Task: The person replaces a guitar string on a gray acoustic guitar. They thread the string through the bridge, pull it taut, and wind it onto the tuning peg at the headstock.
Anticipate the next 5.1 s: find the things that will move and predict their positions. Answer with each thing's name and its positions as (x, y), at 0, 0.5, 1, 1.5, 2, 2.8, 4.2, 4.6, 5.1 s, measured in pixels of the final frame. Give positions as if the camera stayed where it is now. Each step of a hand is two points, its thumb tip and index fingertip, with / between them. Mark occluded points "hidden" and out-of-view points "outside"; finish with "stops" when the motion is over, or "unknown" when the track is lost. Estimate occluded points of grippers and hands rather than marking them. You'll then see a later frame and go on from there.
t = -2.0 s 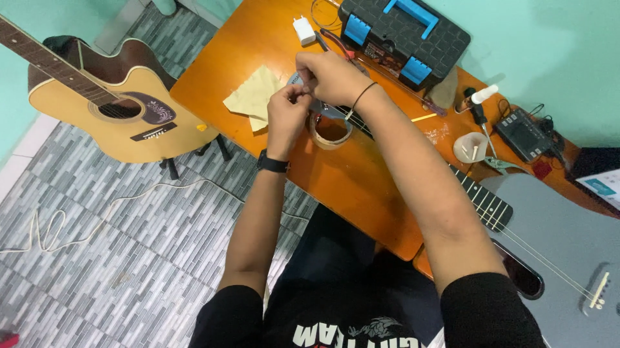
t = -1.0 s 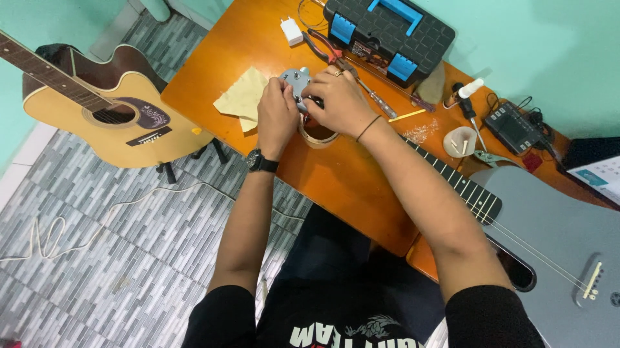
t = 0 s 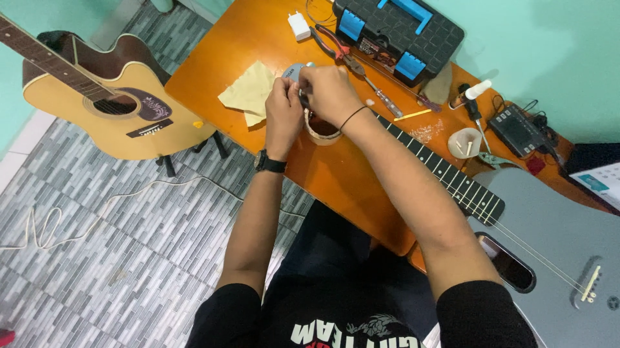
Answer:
thin metal guitar string: (300, 92) (307, 92) (306, 93) (305, 91) (296, 104) stops
chrome tuning peg: hidden (293, 103) (292, 104) (293, 105) (288, 117) stops
left hand: (295, 83)/(295, 88) (302, 108)/(298, 107) (297, 115)/(295, 107) (293, 104)/(299, 120) (288, 117)/(287, 124) (289, 119)/(288, 133) (292, 122)/(288, 120) (292, 119)/(297, 130) (300, 122)/(294, 127)
right hand: (309, 87)/(303, 89) (321, 86)/(306, 89) (324, 88)/(307, 89) (324, 85)/(307, 86) (301, 97)/(297, 99) (304, 96)/(295, 99) (295, 98)/(295, 97) stops

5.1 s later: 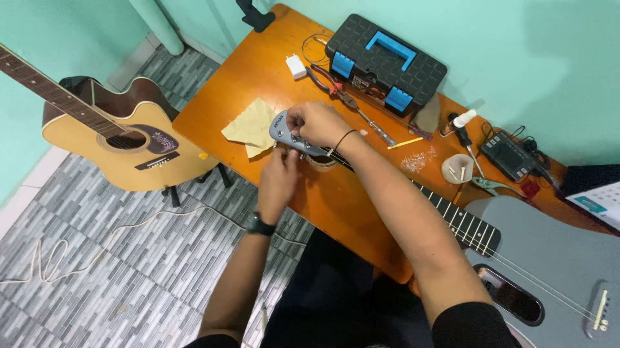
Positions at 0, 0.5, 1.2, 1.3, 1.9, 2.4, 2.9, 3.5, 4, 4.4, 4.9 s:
thin metal guitar string: (294, 134) (294, 136) (311, 141) (328, 149) (374, 174) (367, 170) (294, 138) (287, 138) (287, 139) (288, 139) (305, 141)
left hand: (298, 154)/(293, 157) (285, 146)/(298, 155) (296, 153)/(287, 150) (294, 154)/(291, 151) (295, 150)/(292, 154) (298, 156)/(293, 153) (295, 160)/(291, 156) (290, 158)/(287, 155) (291, 159)/(290, 158) (286, 151)/(299, 161) (287, 148)/(299, 160)
right hand: (293, 132)/(293, 132) (294, 132)/(293, 134) (313, 143)/(308, 136) (330, 149)/(327, 140) (374, 170)/(372, 163) (365, 162)/(365, 157) (294, 140)/(295, 138) (296, 139)/(293, 138) (296, 137)/(293, 140) (295, 138)/(294, 142) (301, 129)/(300, 126)

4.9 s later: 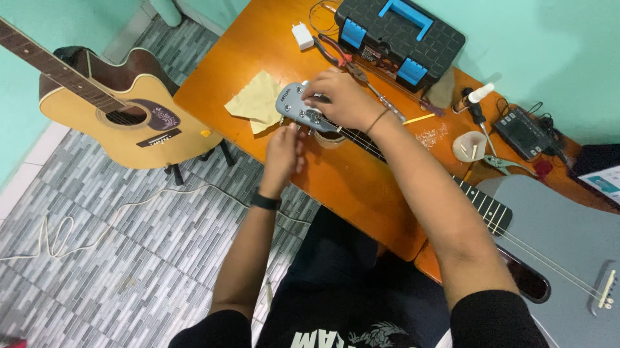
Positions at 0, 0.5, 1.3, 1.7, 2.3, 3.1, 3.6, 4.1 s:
gray acoustic guitar: (506, 223) (506, 225) (508, 223) (508, 223) (509, 223) (508, 224) (511, 225) (519, 234)
right hand: (306, 103)/(305, 100) (317, 126)/(317, 100) (320, 123)/(318, 99) (320, 123)/(318, 99) (321, 122)/(319, 98) (320, 121)/(319, 98) (353, 129)/(345, 107) (384, 134)/(372, 124)

